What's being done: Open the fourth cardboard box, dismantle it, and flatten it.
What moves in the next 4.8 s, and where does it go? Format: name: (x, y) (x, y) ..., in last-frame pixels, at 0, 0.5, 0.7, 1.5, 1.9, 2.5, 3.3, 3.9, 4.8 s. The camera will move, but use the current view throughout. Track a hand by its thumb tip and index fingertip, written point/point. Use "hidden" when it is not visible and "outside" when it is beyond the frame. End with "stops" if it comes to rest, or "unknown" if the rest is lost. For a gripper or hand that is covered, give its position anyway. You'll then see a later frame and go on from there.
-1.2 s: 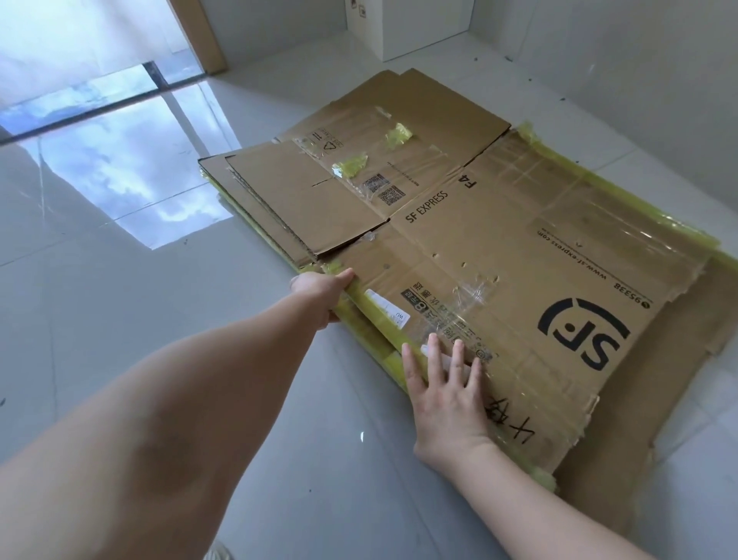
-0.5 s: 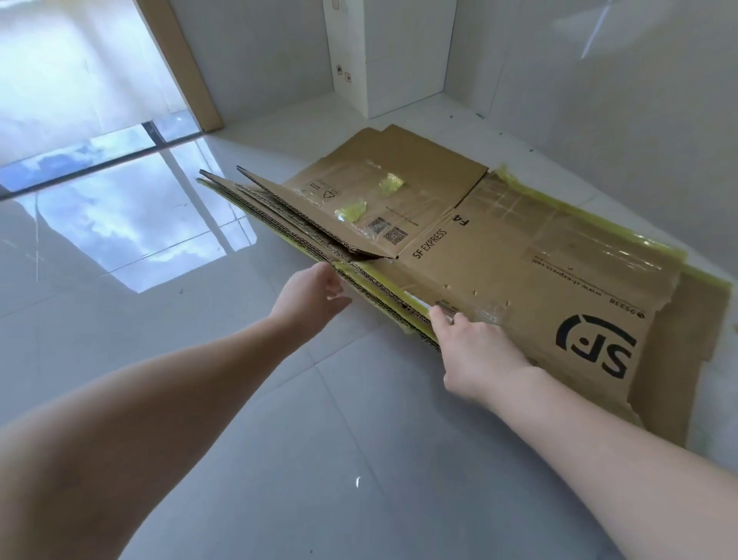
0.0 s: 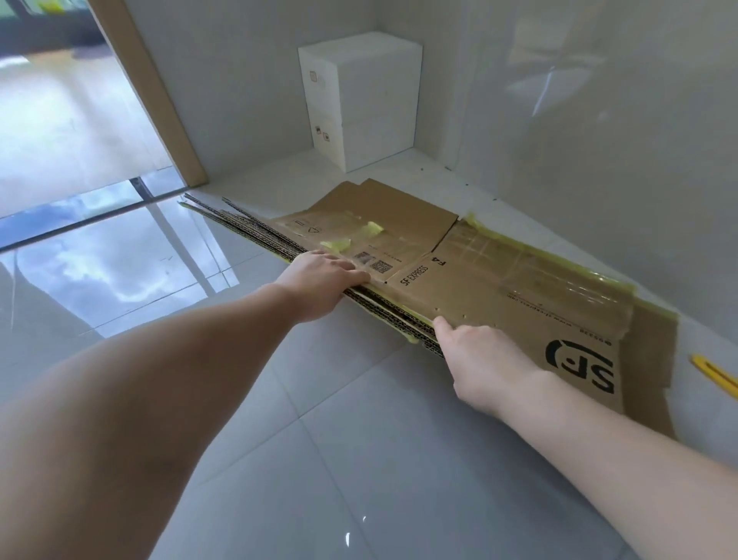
stack of flattened cardboard boxes: (444, 277) (498, 112) outside hidden hidden hidden hidden hidden hidden
left hand: (344, 281)/(371, 270) (381, 77)/(408, 74) outside unknown
right hand: (468, 355)/(440, 327) (673, 74)/(626, 71) unknown

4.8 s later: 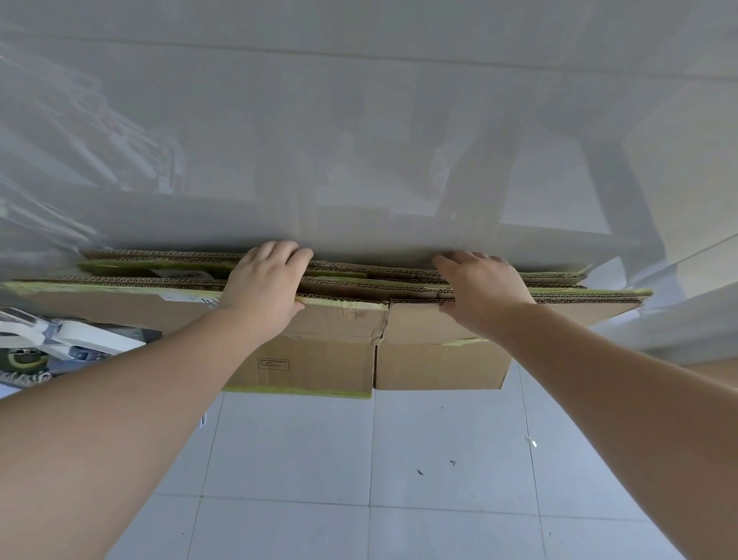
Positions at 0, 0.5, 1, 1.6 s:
stack of flattened cardboard boxes: (357, 329) (354, 349) (358, 367) (370, 335)
left hand: (306, 299)/(308, 248) (303, 311)/(310, 295) (301, 306)/(312, 290) (311, 288)/(321, 252)
right hand: (436, 300)/(434, 260) (459, 308)/(447, 302) (452, 299)/(446, 289) (476, 284)/(474, 277)

